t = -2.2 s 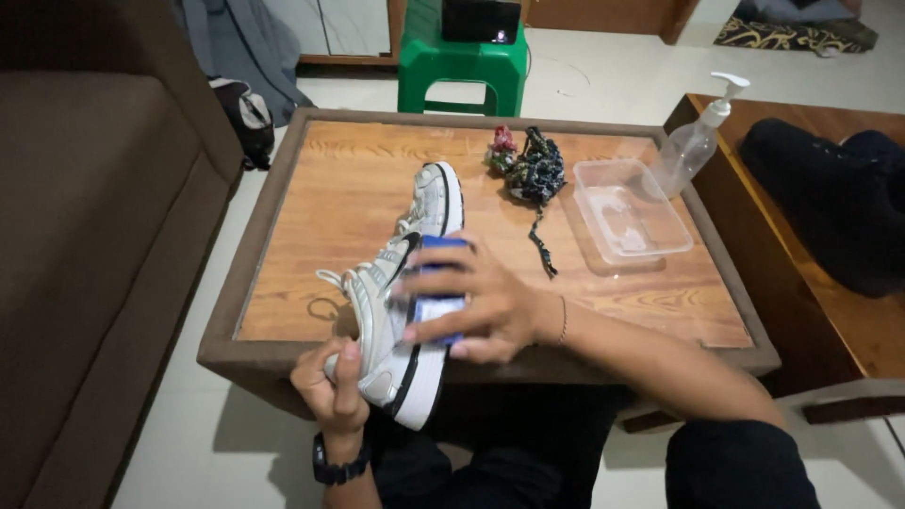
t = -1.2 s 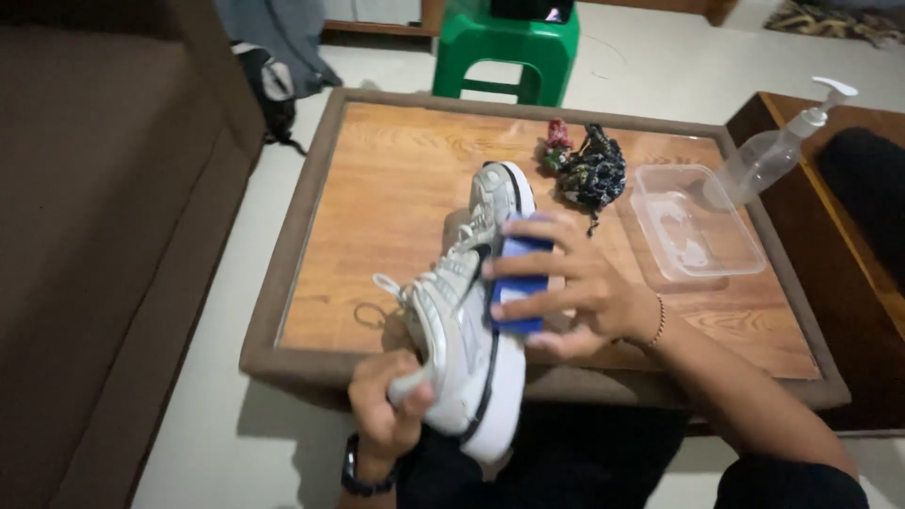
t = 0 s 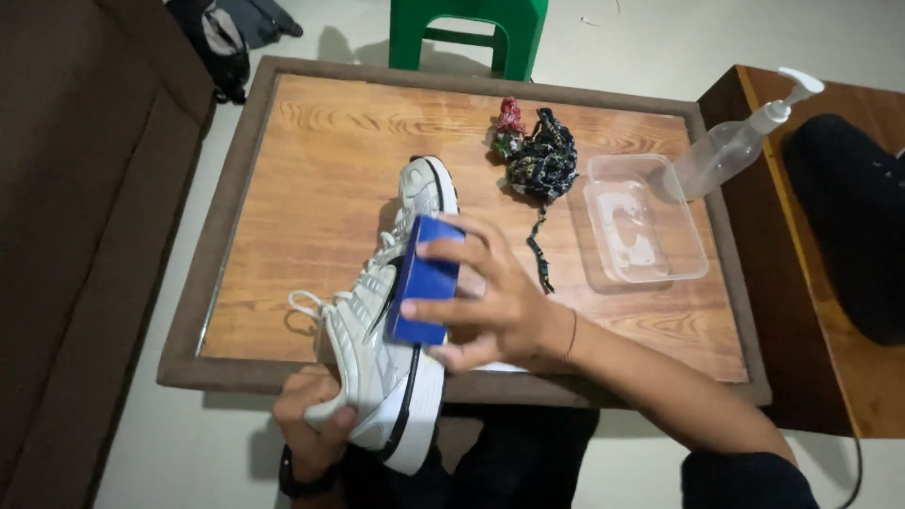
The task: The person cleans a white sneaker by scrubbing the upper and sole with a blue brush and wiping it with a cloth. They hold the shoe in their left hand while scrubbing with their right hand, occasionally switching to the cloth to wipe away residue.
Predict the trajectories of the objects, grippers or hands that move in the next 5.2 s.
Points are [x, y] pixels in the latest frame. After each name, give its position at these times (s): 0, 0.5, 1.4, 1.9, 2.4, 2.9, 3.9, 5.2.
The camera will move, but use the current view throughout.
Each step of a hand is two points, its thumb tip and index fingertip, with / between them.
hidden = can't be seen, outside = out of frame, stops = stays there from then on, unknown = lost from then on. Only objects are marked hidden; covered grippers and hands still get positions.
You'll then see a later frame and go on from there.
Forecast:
white sneaker: [386, 317] [394, 292] [400, 285] [403, 273] [410, 273] [411, 272] [410, 289] [411, 291]
blue brush: [427, 280] [436, 269] [453, 272] [457, 262] [463, 264] [452, 280] [458, 285] [454, 296]
left hand: [355, 409]/[343, 414] [341, 378]/[382, 331] [342, 222]/[352, 215] [416, 240]/[419, 183] [421, 254]/[426, 198] [420, 251]/[425, 199] [427, 254]/[439, 210] [419, 260]/[433, 216]
right hand: [428, 349]/[406, 306] [444, 333]/[410, 295] [451, 341]/[426, 286] [449, 330]/[432, 273] [445, 329]/[432, 290] [445, 354]/[427, 307] [449, 358]/[428, 311] [462, 372]/[432, 327]

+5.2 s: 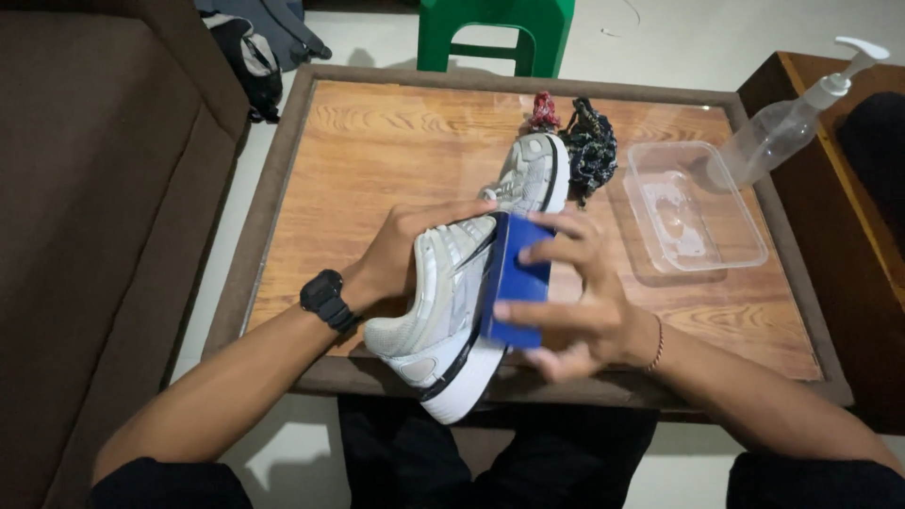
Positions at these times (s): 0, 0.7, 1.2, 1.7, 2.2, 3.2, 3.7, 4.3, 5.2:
blue brush: [518, 280] [527, 252] [543, 224] [549, 227] [559, 214] [553, 230] [530, 290] [542, 257] [538, 257]
left hand: [478, 249]/[493, 205] [467, 262]/[491, 205] stops
right hand: [526, 355]/[496, 311] [516, 324]/[501, 275] [528, 295]/[517, 244] [546, 298]/[522, 250] [548, 286]/[534, 233] [541, 293]/[528, 230] [527, 349]/[497, 297] [489, 281]/[506, 310] [519, 315]/[490, 262]

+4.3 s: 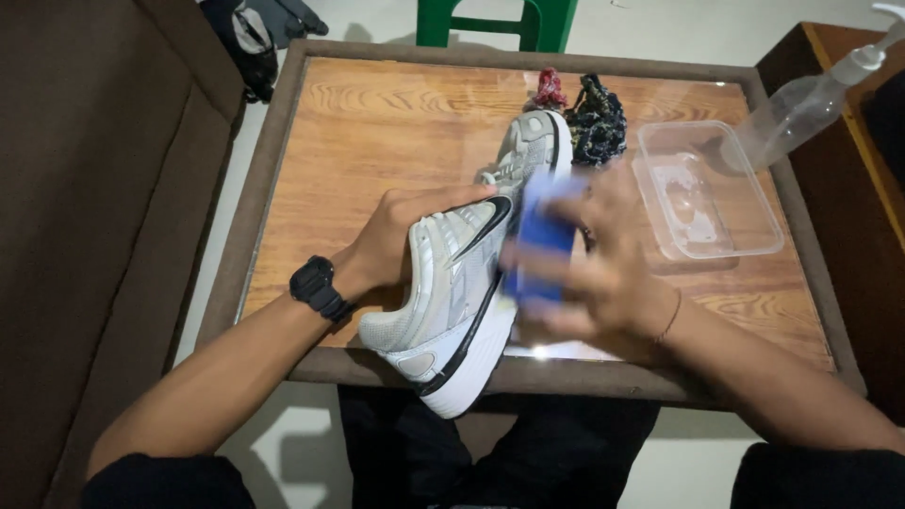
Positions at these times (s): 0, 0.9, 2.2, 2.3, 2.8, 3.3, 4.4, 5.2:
blue brush: [544, 242] [540, 242] [541, 227] [522, 269] [545, 217] [538, 250] [528, 279] [551, 220]
right hand: [489, 266]/[507, 297] [520, 302]/[491, 246] [528, 297]/[516, 234] [530, 346]/[496, 282] [531, 285]/[522, 223] [528, 314]/[505, 260] [536, 352]/[505, 287] [543, 291]/[531, 231]

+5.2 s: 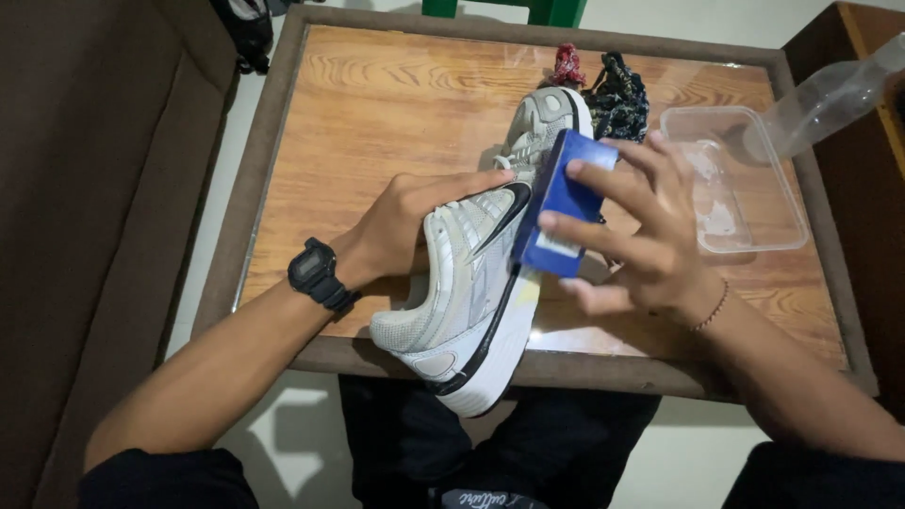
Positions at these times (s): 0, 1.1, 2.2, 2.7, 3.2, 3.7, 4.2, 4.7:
blue brush: [566, 205] [532, 298] [553, 241] [553, 231] [535, 276] [557, 213] [559, 201] [547, 235]
right hand: [554, 280]/[544, 217] [559, 379]/[512, 322] [537, 311]/[520, 254] [501, 309]/[534, 287] [556, 350]/[517, 297] [531, 294]/[528, 228] [546, 271]/[539, 214] [538, 304]/[526, 250]

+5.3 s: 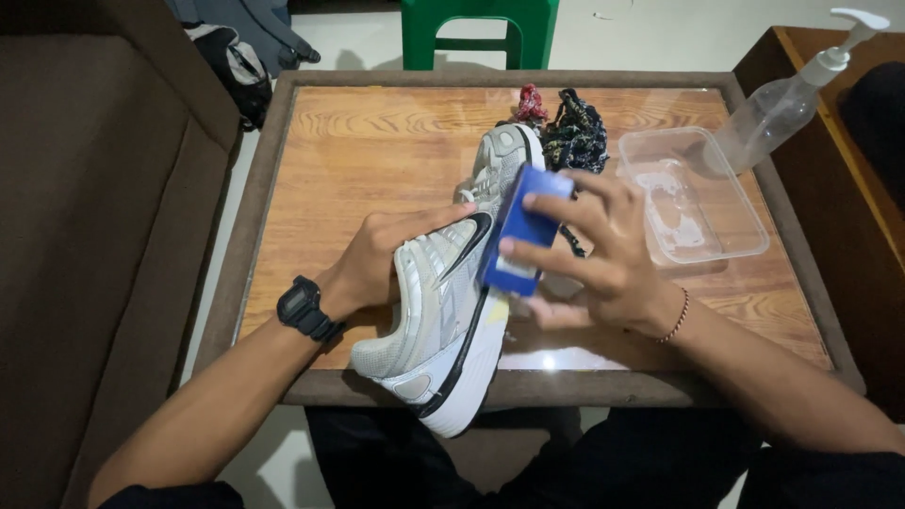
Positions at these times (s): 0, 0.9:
blue brush: [526, 232] [513, 259]
left hand: [449, 268]/[470, 209] [382, 281]/[461, 204]
right hand: [511, 295]/[504, 242] [524, 323]/[495, 279]

